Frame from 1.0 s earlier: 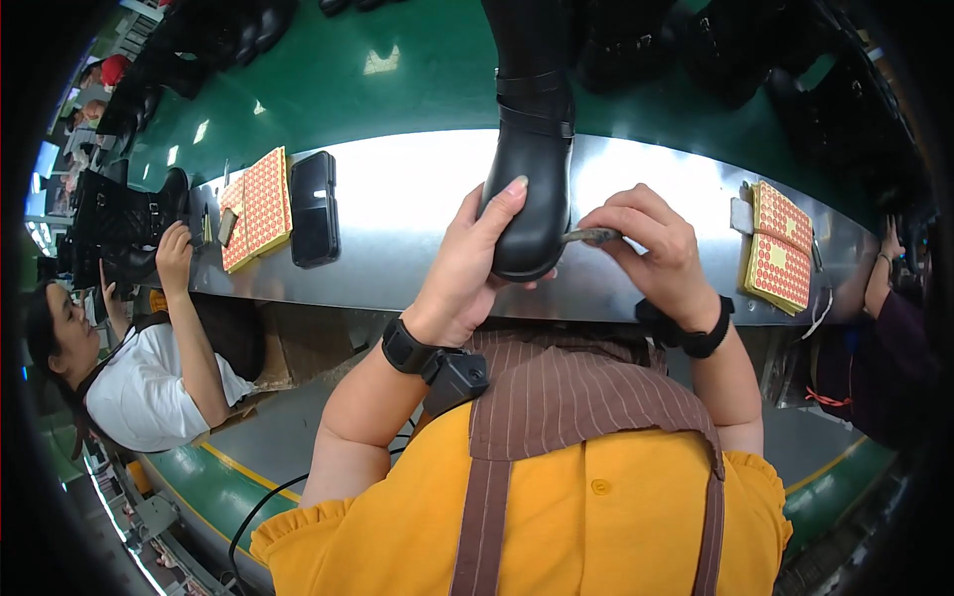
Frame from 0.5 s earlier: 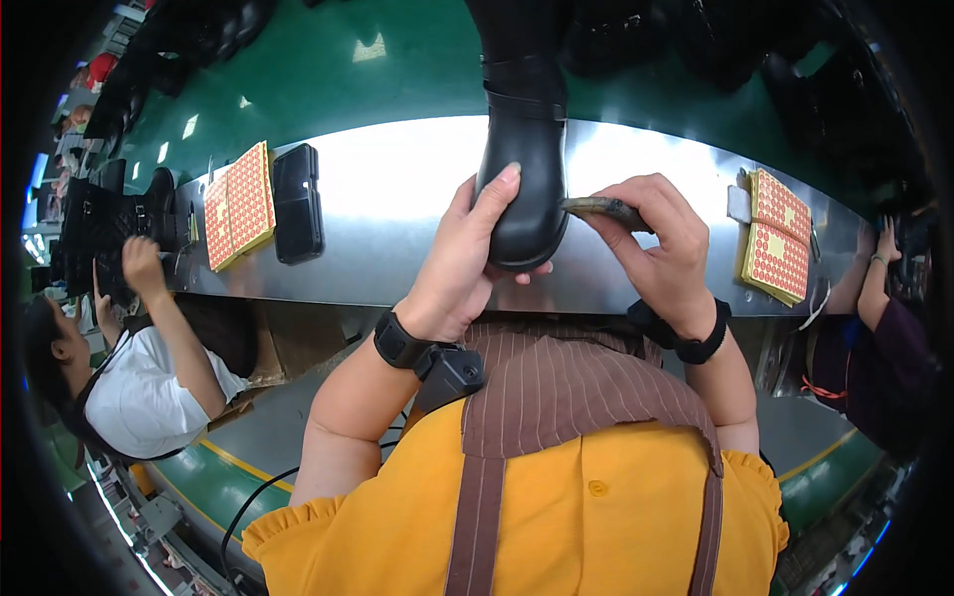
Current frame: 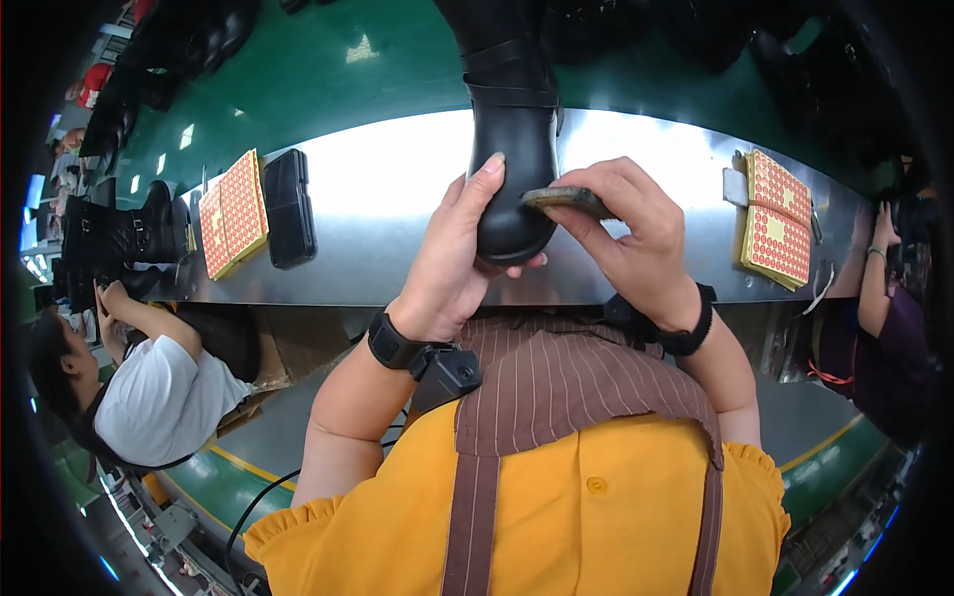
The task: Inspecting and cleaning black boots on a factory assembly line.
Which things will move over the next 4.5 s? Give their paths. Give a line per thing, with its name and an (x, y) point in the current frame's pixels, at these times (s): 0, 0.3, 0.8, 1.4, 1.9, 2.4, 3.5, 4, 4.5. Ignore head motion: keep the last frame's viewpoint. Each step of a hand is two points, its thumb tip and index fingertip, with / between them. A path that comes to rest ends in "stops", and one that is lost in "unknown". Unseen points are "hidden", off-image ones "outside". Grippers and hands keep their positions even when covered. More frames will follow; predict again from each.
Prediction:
left hand: (491, 157)/(512, 180) (500, 156)/(519, 177) (482, 157)/(511, 178) (470, 160)/(508, 182) (457, 166)/(505, 184) (368, 147)/(408, 153) (260, 27)/(248, 47) (274, 32)/(256, 40) outside
right hand: (579, 213)/(581, 186) (598, 230)/(589, 213) (573, 212)/(561, 192) (600, 217)/(585, 205) (573, 199)/(575, 174) (635, 207)/(648, 199) (661, 281)/(686, 271) (664, 292)/(691, 278) (640, 234)/(655, 221)

